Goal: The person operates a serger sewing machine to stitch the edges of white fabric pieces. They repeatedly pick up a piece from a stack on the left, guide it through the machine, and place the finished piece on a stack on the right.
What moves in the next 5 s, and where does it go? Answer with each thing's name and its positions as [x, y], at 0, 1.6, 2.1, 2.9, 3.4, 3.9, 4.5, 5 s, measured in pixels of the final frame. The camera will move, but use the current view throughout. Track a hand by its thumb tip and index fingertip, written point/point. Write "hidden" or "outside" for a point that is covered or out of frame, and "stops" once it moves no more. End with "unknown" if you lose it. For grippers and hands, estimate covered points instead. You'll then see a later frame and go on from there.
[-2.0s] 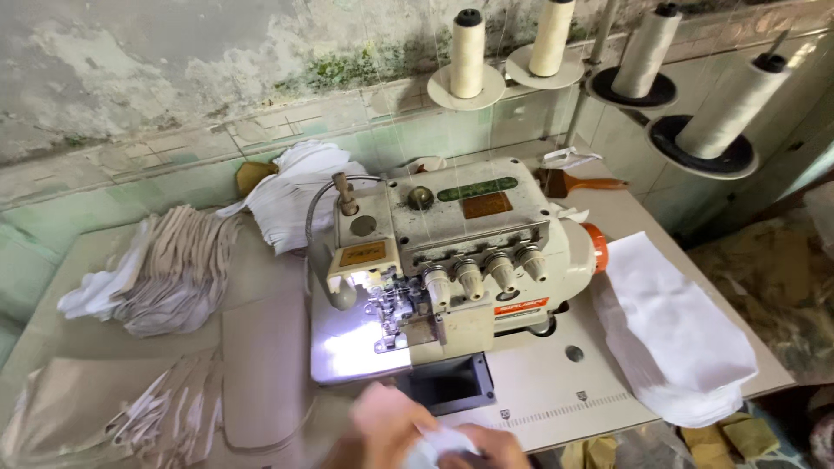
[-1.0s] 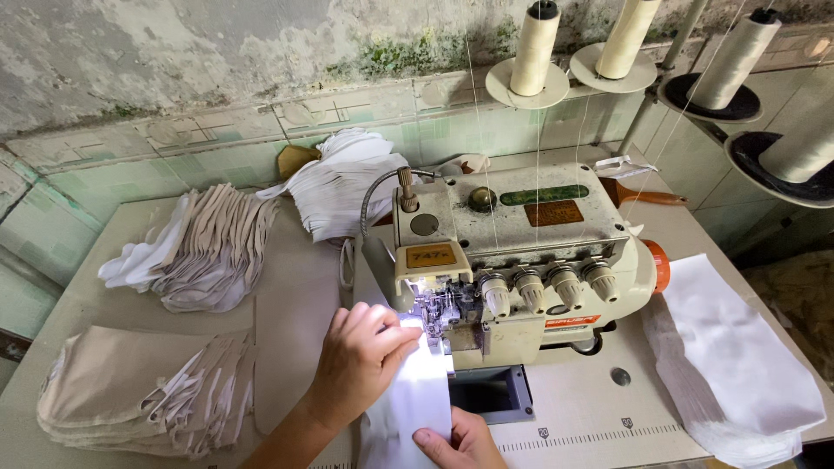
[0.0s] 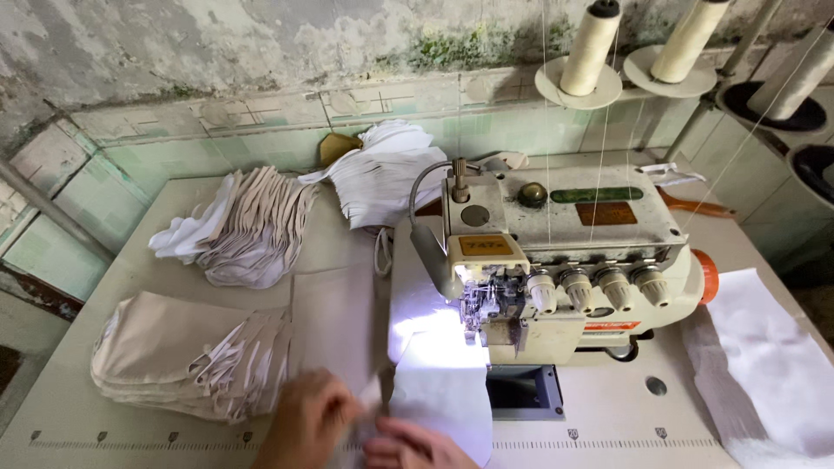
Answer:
beige fabric piece: [362, 423] [460, 375] [461, 371] [451, 367] [434, 384] [431, 386] [433, 389] [433, 350]
left hand: [360, 407]/[341, 418] [451, 355]/[457, 359] [452, 346]/[458, 349] [398, 400]/[365, 354] [411, 464]/[405, 439] [403, 459]/[397, 463] [400, 465]/outside [390, 415]/[391, 422]
right hand: [402, 459]/[382, 429] [446, 456]/[445, 452] [457, 437]/[466, 453] [449, 432]/[442, 431] [455, 463]/[445, 451] [452, 466]/[443, 461] outside [446, 416]/[439, 430]

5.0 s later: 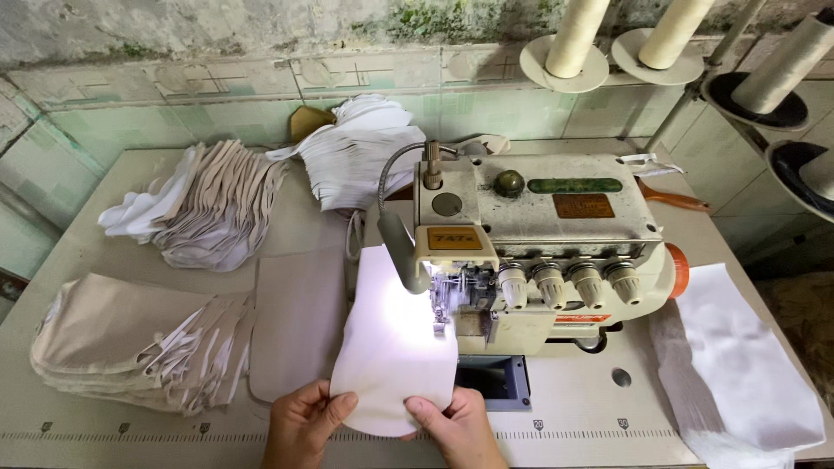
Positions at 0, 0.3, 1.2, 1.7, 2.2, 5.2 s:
beige fabric piece: [395, 345] [395, 327] [400, 325] [403, 319] [384, 293] [132, 328]
left hand: [354, 405]/[355, 412] [363, 389]/[355, 412] [387, 391]/[394, 403] [422, 369]/[422, 364] [429, 352]/[430, 332] [409, 440]/[383, 433]
right hand: [410, 408]/[403, 421] [394, 399]/[387, 404] [391, 396]/[387, 412] [418, 390]/[425, 417] [442, 391]/[434, 391] [716, 353]/[727, 378]

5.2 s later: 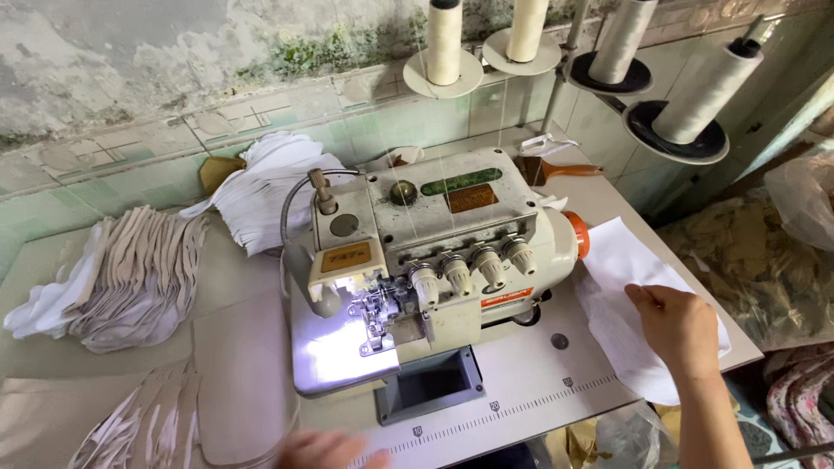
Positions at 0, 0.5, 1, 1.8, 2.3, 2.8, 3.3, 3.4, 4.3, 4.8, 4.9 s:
white fabric piece: [641, 293] [513, 407] [391, 447] [364, 402] [362, 408] [364, 413] [357, 404] [358, 407] [351, 411] [351, 411] hidden
beige fabric piece: [242, 384] [242, 384] [242, 384] [242, 384] [242, 384] [242, 384] [242, 384] [242, 384] outside [355, 430] [373, 400]
left hand: [377, 461]/[350, 462] [508, 382]/[508, 349] [365, 428]/[360, 426] [358, 378]/[360, 358] [360, 390]/[364, 358] [366, 388]/[356, 345] outside/[365, 462] outside [257, 425]/[222, 460] [350, 392]/[334, 396] [356, 369]/[338, 382]
right hand: [631, 298]/[644, 318] [450, 451]/[453, 454] [402, 455]/[408, 442] [367, 445]/[367, 453] [389, 409]/[405, 380] [392, 400]/[406, 380] outside/[385, 450] outside/[412, 428] outside/[254, 452] [383, 442]/[394, 394] [399, 436]/[410, 389]

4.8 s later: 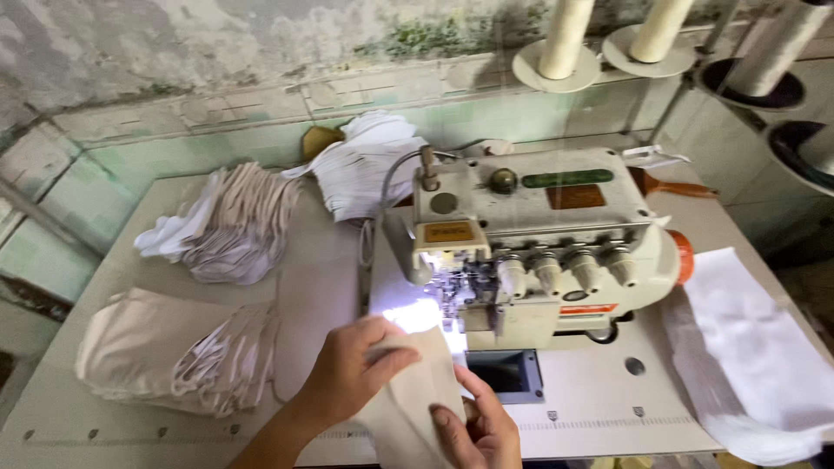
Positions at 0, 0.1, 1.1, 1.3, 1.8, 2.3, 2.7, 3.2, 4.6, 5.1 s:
beige fabric piece: [414, 397] [432, 375] [424, 383] [425, 383] [424, 377] [403, 344] [412, 375] [427, 373] [415, 351] [409, 328]
left hand: [419, 360]/[404, 360] [425, 341]/[407, 349] [430, 347]/[436, 345] [430, 345]/[435, 344] [430, 330]/[433, 334] [388, 303]/[382, 281] [377, 408]/[370, 368] [401, 447]/[401, 442] [380, 413]/[361, 436] [380, 391]/[381, 402]
right hand: [438, 416]/[453, 374] [453, 415]/[469, 374] [427, 437]/[436, 437] [424, 441]/[435, 444] [436, 425]/[456, 443] [445, 384]/[453, 400] [434, 423]/[422, 421] [441, 434]/[433, 425] [422, 421]/[412, 420] [406, 396]/[399, 398]

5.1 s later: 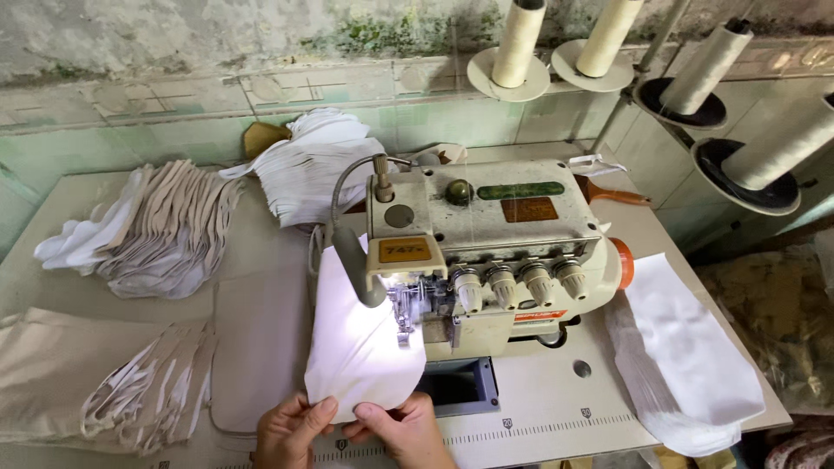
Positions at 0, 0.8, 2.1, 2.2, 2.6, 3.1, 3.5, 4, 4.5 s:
beige fabric piece: [362, 339] [366, 335] [351, 339] [349, 356] [395, 384] [426, 388] [133, 344] [92, 358] [59, 371]
white fabric piece: [687, 339] [687, 339] [687, 339] [687, 339] [687, 339] [687, 339] [679, 323] [671, 307] [664, 293]
left hand: [332, 408]/[333, 420] [363, 402]/[367, 402] [376, 330]/[362, 315] [373, 320]/[348, 290] [400, 375]/[400, 366] [424, 372]/[429, 363] [20, 316]/[24, 304] outside outside
right hand: [360, 414]/[352, 416] [375, 408]/[380, 430] [417, 405]/[413, 405] [417, 406]/[413, 405] [417, 409]/[412, 411] [422, 408]/[416, 416] [430, 401]/[426, 396] unknown

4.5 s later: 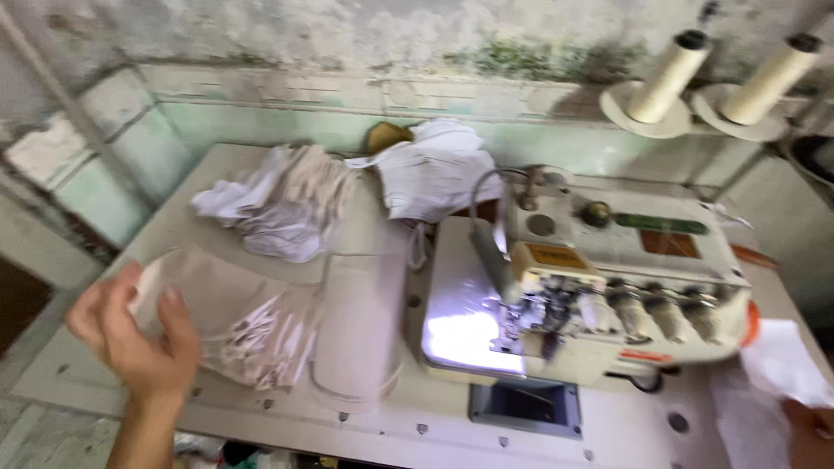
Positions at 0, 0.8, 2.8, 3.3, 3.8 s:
white fabric piece: [788, 367] outside [475, 404] stops
beige fabric piece: [357, 323] [357, 323] [357, 323] [352, 324] [379, 414]
left hand: [170, 304]/[139, 283] [587, 441]/[596, 426] [488, 383]/[487, 338] [372, 381]/[357, 383] unknown
right hand: [783, 395]/[788, 422] outside [455, 449]/[447, 444] unknown

